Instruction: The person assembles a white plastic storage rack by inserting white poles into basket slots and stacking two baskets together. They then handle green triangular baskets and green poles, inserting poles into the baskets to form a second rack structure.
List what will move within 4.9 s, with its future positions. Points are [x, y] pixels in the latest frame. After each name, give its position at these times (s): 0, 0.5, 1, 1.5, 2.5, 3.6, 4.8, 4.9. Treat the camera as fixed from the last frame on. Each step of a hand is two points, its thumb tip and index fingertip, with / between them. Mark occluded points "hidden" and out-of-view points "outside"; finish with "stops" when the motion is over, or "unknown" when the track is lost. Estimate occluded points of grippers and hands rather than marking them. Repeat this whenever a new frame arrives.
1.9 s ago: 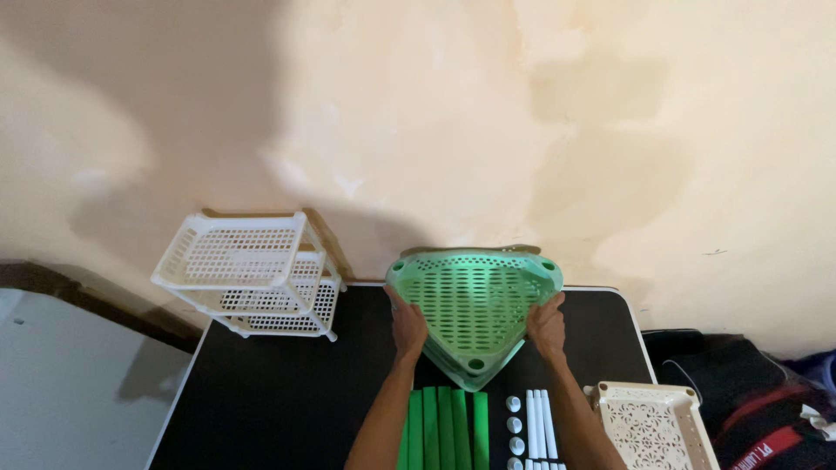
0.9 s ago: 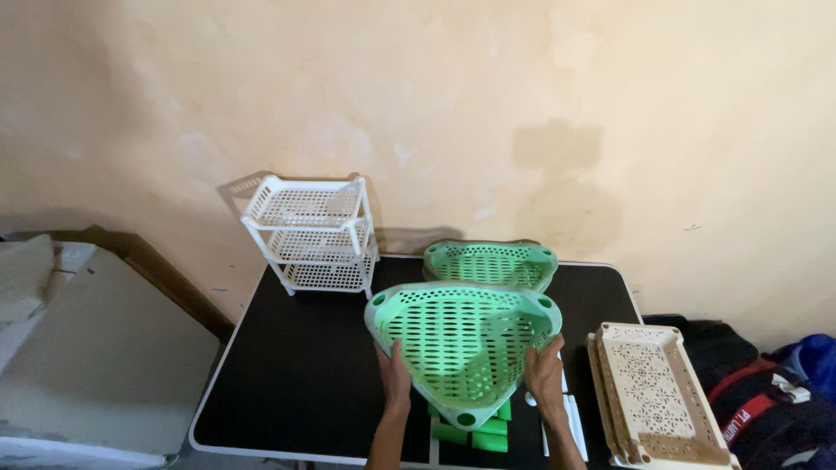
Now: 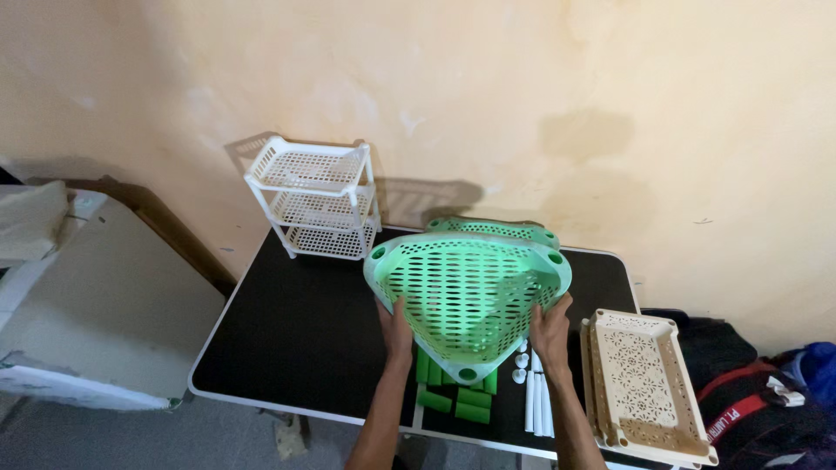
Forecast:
green triangular basket: [466, 299] [457, 298] [450, 275] [432, 312] [488, 253] [434, 265] [386, 272] [351, 282]
left hand: [400, 298]/[384, 285] [395, 295]/[378, 282] [374, 273]/[375, 260] [358, 282]/[374, 268] [397, 288]/[415, 280] [388, 276]/[378, 275] [378, 350]/[364, 334] [348, 365]/[342, 345]
right hand: [537, 302]/[557, 292] [523, 300]/[545, 287] [536, 286]/[530, 267] [537, 310]/[511, 303] [558, 285]/[530, 272] [493, 300]/[498, 291] [533, 310]/[533, 295] [538, 310]/[538, 295]

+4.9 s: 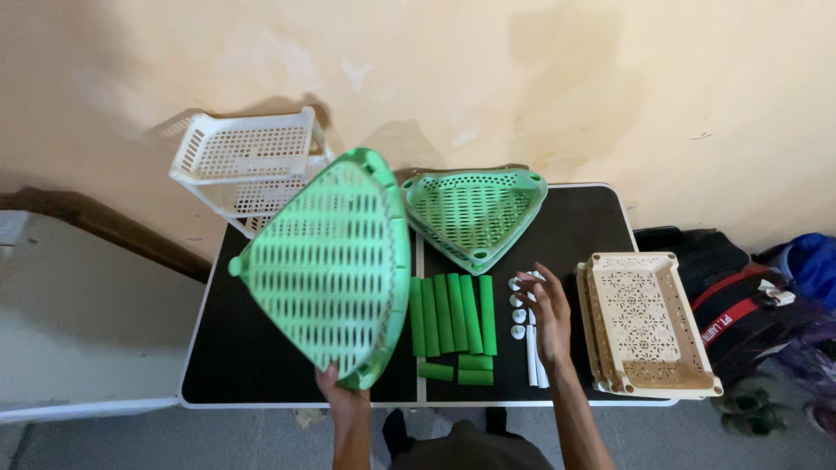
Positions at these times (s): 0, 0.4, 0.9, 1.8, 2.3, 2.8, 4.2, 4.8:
green triangular basket: [327, 270] [231, 302] [236, 311] [278, 308] [345, 240] [377, 236] [417, 250] [416, 270]
short green plastic leg: [435, 372] [435, 372] [435, 372] [450, 339] [492, 242] [497, 241] [514, 251] [482, 269]
left hand: [337, 364]/[327, 339] [270, 402]/[266, 375] [269, 417]/[268, 388] [302, 405]/[290, 380] [358, 322]/[335, 305] [385, 298]/[366, 287] [369, 269]/[379, 250] [369, 244]/[400, 232]
right hand: [539, 285]/[537, 265] [512, 288]/[514, 270] [445, 362]/[446, 342] [443, 350]/[450, 328] [480, 262]/[494, 234] [495, 263]/[502, 232] [528, 246]/[521, 240] [478, 273]/[487, 246]

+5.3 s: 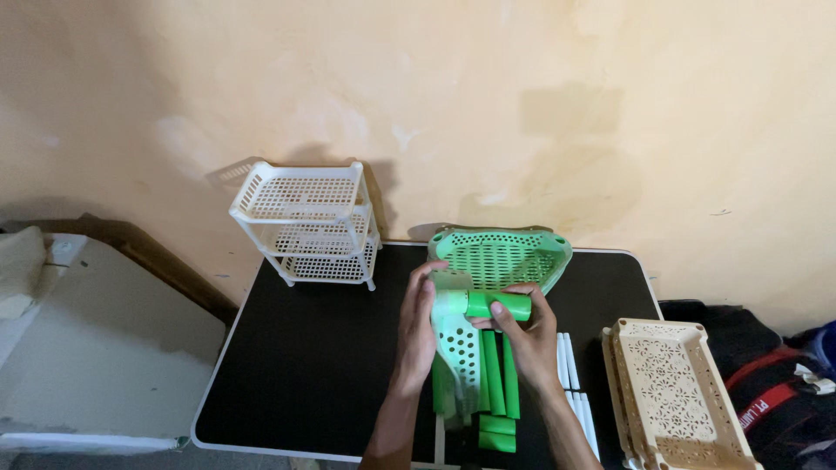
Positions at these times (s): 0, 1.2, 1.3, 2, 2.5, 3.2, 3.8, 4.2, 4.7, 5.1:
green triangular basket: [456, 343] [455, 345] [454, 341] [485, 305] [477, 283] [486, 268] [431, 284] [422, 294] [416, 310] [419, 304]
short green plastic leg: [499, 305] [481, 316] [480, 311] [559, 245] [473, 168] [471, 153] [418, 185] [410, 195] [405, 209] [403, 206]
short green plastic leg: [498, 443] [498, 443] [498, 443] [498, 443] [498, 443] [498, 443] [498, 443] [498, 443] [493, 429] [512, 371]
left hand: [428, 282]/[446, 264] [440, 290]/[451, 272] [437, 283]/[445, 257] [439, 381]/[441, 379] [425, 315]/[442, 315] [424, 320]/[434, 302] [370, 337]/[380, 320] [360, 351]/[369, 332] [356, 371]/[363, 354] [359, 362]/[369, 343]
right hand: [496, 306]/[501, 294] [474, 316]/[486, 307] [474, 313]/[481, 297] [564, 242]/[559, 227] [471, 336]/[476, 288] [462, 387]/[485, 323] [538, 356]/[544, 339] [502, 429]/[503, 408] [501, 447]/[501, 421] [515, 385]/[522, 370]

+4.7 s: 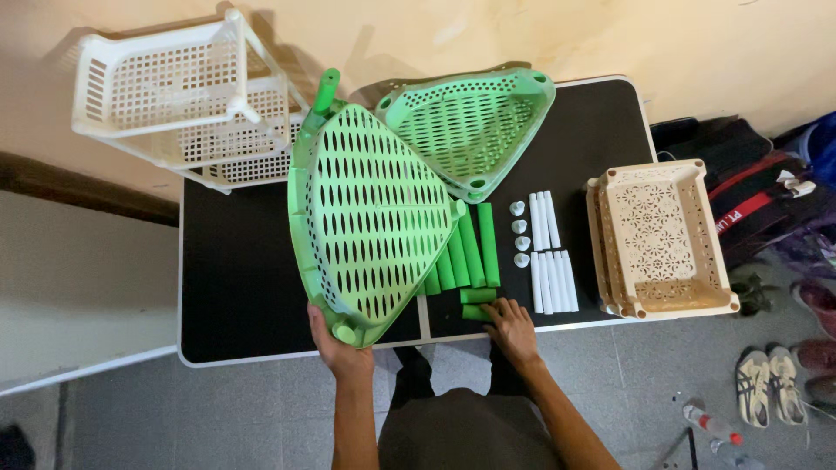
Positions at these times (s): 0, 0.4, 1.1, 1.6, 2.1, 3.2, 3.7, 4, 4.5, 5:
green triangular basket: [371, 222] [372, 216] [392, 211] [399, 214] [401, 222] [388, 200] [399, 201] [411, 203] [430, 230] [451, 182]
short green plastic leg: [325, 91] [320, 87] [343, 63] [351, 72] [368, 92] [363, 68] [379, 71] [415, 86] [519, 100] [594, 90]
short green plastic leg: [477, 312] [490, 265] [487, 173] [485, 191] [482, 207] [452, 270] [443, 279] [411, 270] [325, 289] [324, 153]
left hand: [312, 309]/[321, 282] [314, 299]/[323, 271] [330, 282]/[342, 255] [336, 287]/[348, 259] [344, 281]/[352, 250] [370, 270]/[373, 220] [377, 271]/[382, 223] [357, 254]/[364, 211] [306, 255]/[327, 215] [376, 259]/[384, 233]
right hand: [486, 327]/[484, 305] [495, 280]/[500, 263] [481, 196]/[490, 164] [481, 202]/[494, 180] [486, 203]/[493, 179] [458, 274]/[455, 250] [444, 285]/[446, 262] [467, 259]/[453, 234] [499, 218]/[519, 179] [528, 200]/[540, 174]

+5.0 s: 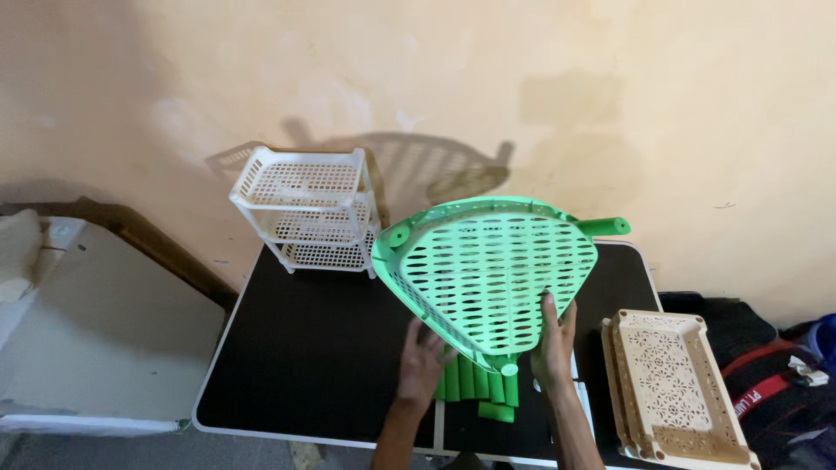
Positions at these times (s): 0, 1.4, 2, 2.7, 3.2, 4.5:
green triangular basket: [487, 277] [289, 338] [283, 348] [350, 282] [378, 287] [471, 297]
short green plastic leg: [602, 227] [326, 236] [320, 239] [407, 170] [464, 197] [494, 222]
short green plastic leg: [395, 238] [179, 423] [157, 451] [232, 341] [267, 266] [483, 399]
short green plastic leg: [496, 411] [496, 411] [489, 390] [514, 295] [520, 307] [500, 334]
left hand: [417, 326]/[422, 313] [333, 412]/[323, 380] [329, 425]/[323, 392] [389, 357]/[372, 330] [376, 337]/[373, 316] [464, 305]/[456, 280]
right hand: [548, 299]/[559, 285] [493, 415]/[494, 391] [490, 401]/[493, 382] [512, 311]/[516, 292] [522, 320]/[520, 299] [503, 340]/[500, 322]

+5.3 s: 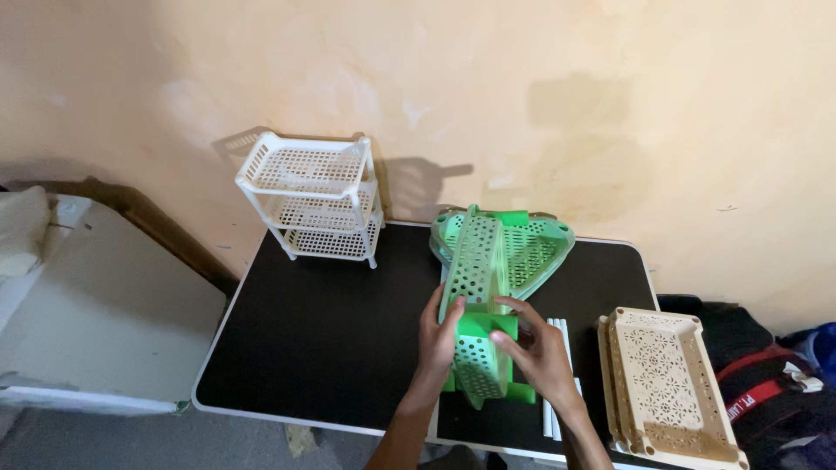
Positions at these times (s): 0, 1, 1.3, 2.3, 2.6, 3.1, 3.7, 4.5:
green triangular basket: [478, 300] [496, 276] [503, 302] [490, 342] [504, 364] [477, 300] [477, 302] [358, 325]
short green plastic leg: [509, 218] [603, 320] [601, 350] hidden hidden hidden hidden hidden
short green plastic leg: [520, 392] [434, 185] [392, 270] hidden hidden hidden hidden hidden
short green plastic leg: [487, 325] [433, 352] [480, 359] hidden hidden hidden hidden hidden
left hand: [460, 297]/[459, 280] [416, 318]/[418, 307] [383, 286]/[435, 308] [417, 308]/[418, 298] [474, 321]/[474, 264] [425, 277]/[426, 266] [417, 320]/[419, 308] [298, 371]/[284, 362]
right hand: [495, 337]/[498, 306] [599, 313]/[572, 301] [624, 314]/[598, 311] [606, 337]/[594, 325] [584, 319]/[569, 305] [610, 290]/[607, 269] [551, 315]/[555, 300] [433, 298]/[434, 279]

